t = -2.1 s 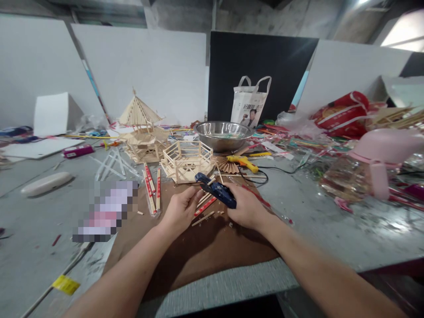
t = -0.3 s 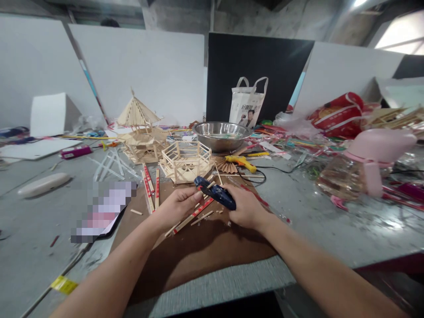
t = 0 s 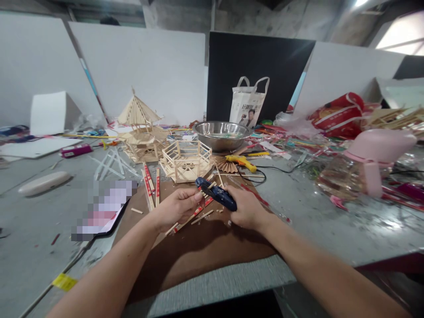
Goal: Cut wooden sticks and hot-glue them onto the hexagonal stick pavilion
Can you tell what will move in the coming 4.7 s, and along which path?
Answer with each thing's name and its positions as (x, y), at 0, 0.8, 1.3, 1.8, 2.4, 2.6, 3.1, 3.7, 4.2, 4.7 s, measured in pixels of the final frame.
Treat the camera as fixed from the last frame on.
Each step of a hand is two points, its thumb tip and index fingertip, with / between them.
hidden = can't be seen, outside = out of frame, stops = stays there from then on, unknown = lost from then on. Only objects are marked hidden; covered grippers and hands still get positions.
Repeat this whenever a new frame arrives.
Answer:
blue cutting pliers: (222, 196) (222, 195) (221, 196) (240, 202) (239, 204) (239, 199) (222, 184) (221, 188) stops
thin wooden stick: (198, 193) (198, 192) (199, 191) (204, 195) (204, 197) (198, 192) (197, 183) (200, 187) stops
left hand: (201, 194)/(197, 206) (205, 193)/(196, 207) (203, 193)/(190, 207) (204, 202)/(204, 203) (202, 207)/(200, 209) (197, 197)/(198, 200) (196, 187)/(194, 198) (199, 191)/(194, 201) stops
right hand: (226, 209)/(221, 197) (227, 207)/(219, 190) (228, 208)/(224, 202) (239, 210)/(243, 213) (236, 213)/(241, 216) (237, 208)/(239, 210) (228, 199)/(222, 181) (227, 202)/(220, 186) (228, 200)/(220, 186) (228, 201)/(226, 194)

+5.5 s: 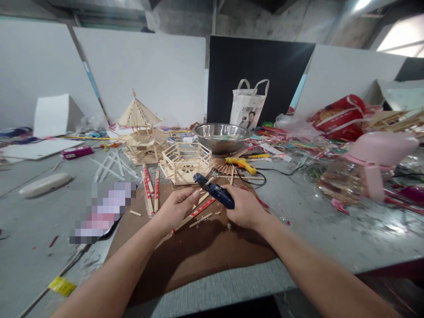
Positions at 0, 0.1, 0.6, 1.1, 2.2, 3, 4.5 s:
blue cutting pliers: (220, 193) (219, 194) (219, 195) (219, 194) (231, 207) (233, 203) (218, 194)
left hand: (200, 193)/(193, 207) (199, 194)/(190, 207) (199, 194)/(193, 207) (201, 193)/(192, 209) (201, 203)/(204, 200) (195, 194)/(195, 198) (199, 193)/(205, 195)
right hand: (226, 205)/(219, 193) (227, 206)/(219, 196) (225, 208)/(224, 201) (227, 207)/(220, 197) (231, 217)/(234, 220) (229, 212)/(233, 215) (225, 207)/(218, 191)

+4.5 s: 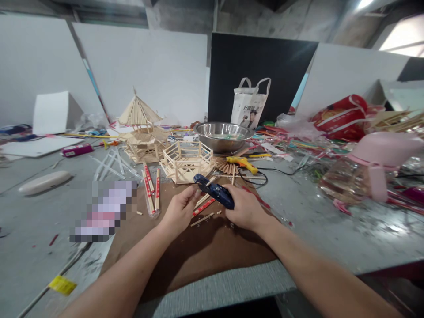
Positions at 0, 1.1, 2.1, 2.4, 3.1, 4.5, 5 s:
blue cutting pliers: (219, 193) (220, 195) (219, 194) (220, 196) (221, 194) (238, 201) (222, 183)
left hand: (201, 193)/(206, 194) (202, 193)/(199, 205) (201, 192)/(201, 201) (203, 196)/(196, 206) (203, 194)/(202, 203) (198, 193)/(196, 197) (198, 190)/(199, 192)
right hand: (226, 206)/(220, 190) (228, 208)/(219, 191) (227, 207)/(220, 193) (230, 210)/(219, 191) (228, 208)/(228, 210) (237, 208)/(230, 216) (230, 195)/(226, 184)

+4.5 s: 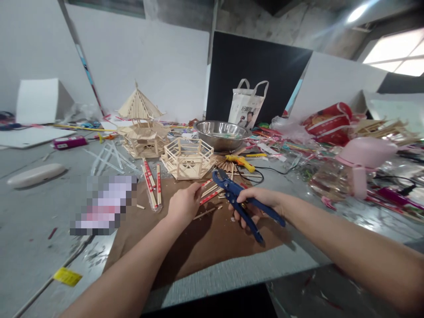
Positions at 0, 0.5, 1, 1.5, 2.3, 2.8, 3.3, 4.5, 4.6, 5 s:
blue cutting pliers: (240, 196) (223, 179) (223, 188) stops
left hand: (202, 189)/(199, 192) (202, 186)/(202, 187) (206, 187)/(210, 185) (207, 188)/(210, 190) (209, 188)/(212, 191) (210, 189)/(210, 191) (206, 192)/(208, 194) (204, 192)/(210, 188) (208, 194)/(212, 193) (202, 193)/(208, 189)
right hand: (239, 203)/(232, 210) (231, 191)/(227, 180) (229, 200)/(225, 181) (229, 201)/(223, 186) (230, 202)/(223, 187) (228, 202)/(227, 194) (229, 202)/(222, 185) (229, 205)/(219, 181) (228, 206)/(219, 182) (229, 205)/(219, 185)

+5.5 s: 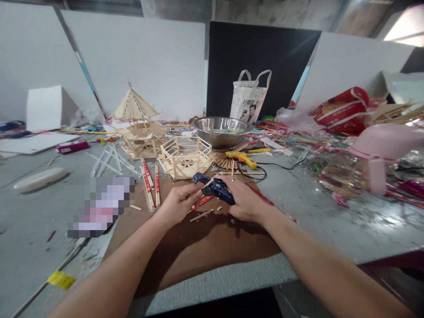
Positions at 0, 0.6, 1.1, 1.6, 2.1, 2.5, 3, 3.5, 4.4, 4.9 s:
blue cutting pliers: (219, 189) (219, 192) (219, 193) (219, 192) (237, 212) (235, 215) (234, 212) (234, 193) (216, 191) (216, 191)
thin wooden stick: (201, 188) (201, 193) (201, 193) (200, 190) (205, 198) (203, 200) (204, 199) (198, 190) stops
left hand: (202, 193)/(205, 200) (203, 196)/(204, 204) (204, 197)/(210, 197) (200, 193)/(203, 196) (207, 198)/(203, 205) (204, 201)/(201, 203) (203, 202)/(202, 203) (198, 192)/(197, 198) stops
right hand: (227, 205)/(215, 183) (228, 205)/(215, 183) (226, 207)/(215, 186) (229, 206)/(222, 196) (237, 223)/(236, 224) (232, 221)/(237, 225) (232, 220)/(236, 224) (232, 206)/(232, 207) (224, 205)/(216, 184) (224, 205)/(217, 186)

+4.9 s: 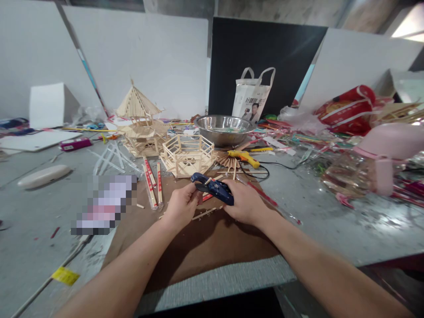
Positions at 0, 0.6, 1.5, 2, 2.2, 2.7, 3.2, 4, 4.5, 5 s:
left hand: (200, 191)/(200, 201) (202, 190)/(201, 203) (203, 189)/(200, 203) (203, 188)/(200, 200) (203, 190)/(200, 201) (203, 187)/(204, 192) (202, 193)/(204, 193) (202, 193)/(205, 200) (205, 197)/(204, 206) (207, 198)/(201, 208)
right hand: (226, 204)/(219, 185) (227, 204)/(219, 185) (226, 204)/(223, 193) (227, 204)/(222, 187) (228, 204)/(221, 185) (228, 203)/(222, 187) (227, 204)/(221, 185) (231, 209)/(216, 186) stops

